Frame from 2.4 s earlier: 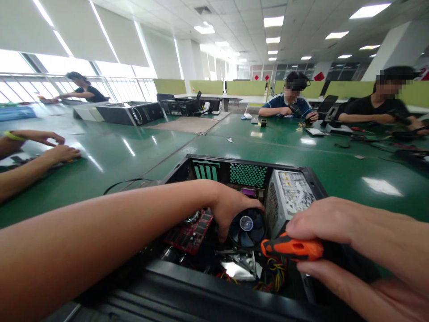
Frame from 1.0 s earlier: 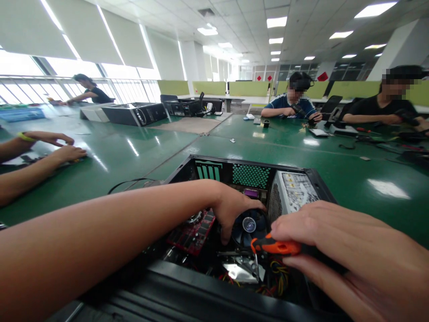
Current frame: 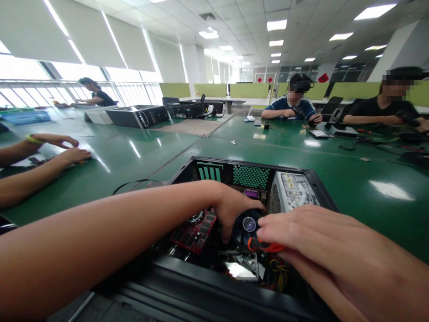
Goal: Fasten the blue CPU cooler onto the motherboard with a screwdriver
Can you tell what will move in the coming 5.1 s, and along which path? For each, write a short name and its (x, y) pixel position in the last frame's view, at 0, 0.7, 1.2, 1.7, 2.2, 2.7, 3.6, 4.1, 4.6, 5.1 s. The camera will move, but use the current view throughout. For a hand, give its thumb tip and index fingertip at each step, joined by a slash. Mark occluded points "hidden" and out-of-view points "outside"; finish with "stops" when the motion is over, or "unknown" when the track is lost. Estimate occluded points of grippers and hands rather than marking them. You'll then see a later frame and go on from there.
orange and black screwdriver: (263, 245) (309, 226) (314, 227) (305, 233) (306, 228) (298, 237) (275, 254) (272, 253) (267, 249) (269, 252)
left hand: (223, 242)/(264, 214) (224, 252)/(267, 218) (226, 245)/(266, 217) (229, 251)/(266, 216) stops
right hand: (310, 257)/(295, 236) (333, 257)/(310, 231) (334, 225)/(305, 220) (315, 234)/(297, 230) (320, 226)/(291, 223) (316, 254)/(290, 226) (311, 253)/(269, 251) (311, 253)/(266, 252) (302, 288)/(269, 259) (307, 256)/(263, 250)

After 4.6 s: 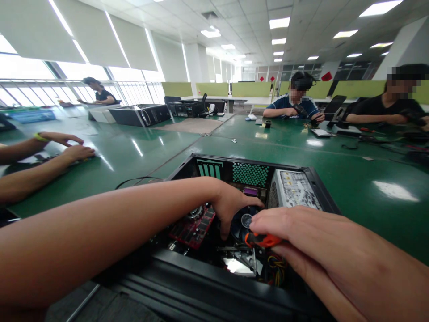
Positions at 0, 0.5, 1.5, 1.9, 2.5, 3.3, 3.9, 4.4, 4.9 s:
orange and black screwdriver: (259, 240) (258, 242) (261, 242) (296, 217) (292, 218) (302, 228) (299, 228) (285, 214) (253, 237)
right hand: (291, 278)/(260, 249) (297, 246)/(252, 239) (297, 273)/(278, 250) (317, 260)/(295, 233) (309, 230)/(281, 211) (302, 222)/(324, 237) (308, 240)/(294, 219) (297, 218)/(276, 206) (272, 246)/(249, 236)

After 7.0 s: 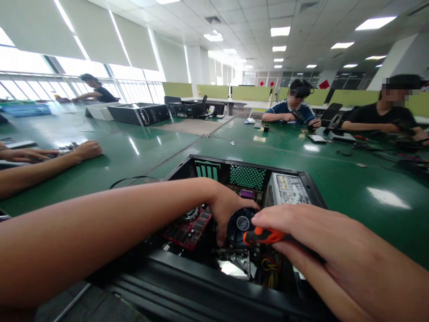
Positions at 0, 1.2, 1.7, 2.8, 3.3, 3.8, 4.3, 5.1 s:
orange and black screwdriver: (259, 236) (293, 225) (289, 226) (284, 226) (274, 235) (266, 248) (258, 262) (286, 231)
right hand: (283, 239)/(256, 229) (311, 236)/(289, 223) (306, 230)/(285, 222) (300, 229)/(281, 227) (290, 239)/(263, 233) unknown

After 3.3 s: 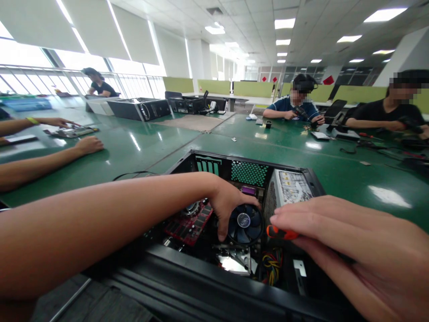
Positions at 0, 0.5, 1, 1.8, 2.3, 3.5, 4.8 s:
orange and black screwdriver: (278, 233) (269, 247) (260, 262) (290, 228) (287, 219) (283, 229) (250, 236)

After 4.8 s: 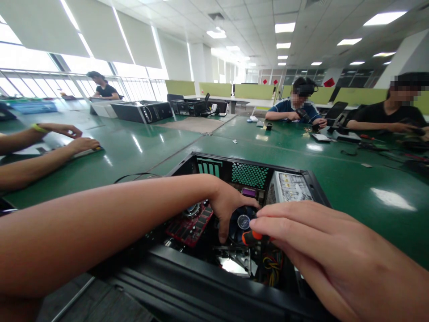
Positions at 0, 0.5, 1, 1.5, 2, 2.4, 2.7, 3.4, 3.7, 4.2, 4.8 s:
orange and black screwdriver: (251, 237) (257, 237) (288, 224) (286, 225) (287, 226) (287, 225) (287, 225) (286, 227) (288, 229) (286, 221) (287, 236)
left hand: (221, 245)/(257, 217) (220, 245)/(258, 215) (218, 245)/(258, 217) (219, 246)/(258, 216) (219, 246)/(259, 214) (221, 245)/(259, 215) (222, 244)/(260, 215) (222, 244)/(260, 216) (221, 244)/(262, 215) (223, 239)/(260, 211) (216, 238)/(259, 208)
right hand: (291, 230)/(253, 237) (290, 282)/(282, 262) (293, 270)/(283, 250) (305, 266)/(291, 247) (316, 265)/(297, 242) (311, 240)/(287, 227) (318, 261)/(302, 241) (313, 261)/(300, 240) (311, 263)/(300, 243) (300, 233)/(285, 225) (296, 231)/(276, 232)

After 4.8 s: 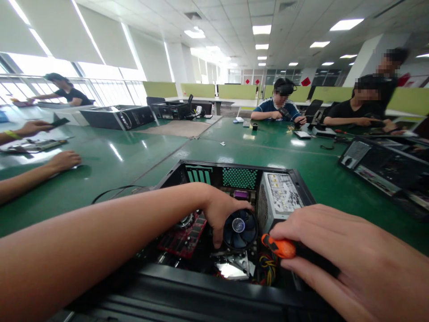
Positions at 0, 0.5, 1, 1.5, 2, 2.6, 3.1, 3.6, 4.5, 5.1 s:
orange and black screwdriver: (276, 245) (274, 234) (243, 234) (246, 233) (248, 241) (244, 237) (252, 225) (261, 209) (267, 215) (268, 212)
right hand: (283, 240)/(266, 242) (291, 239)/(275, 231) (258, 229)/(241, 232) (266, 244)/(257, 241) (270, 257)/(266, 247) (276, 251)/(270, 236) unknown

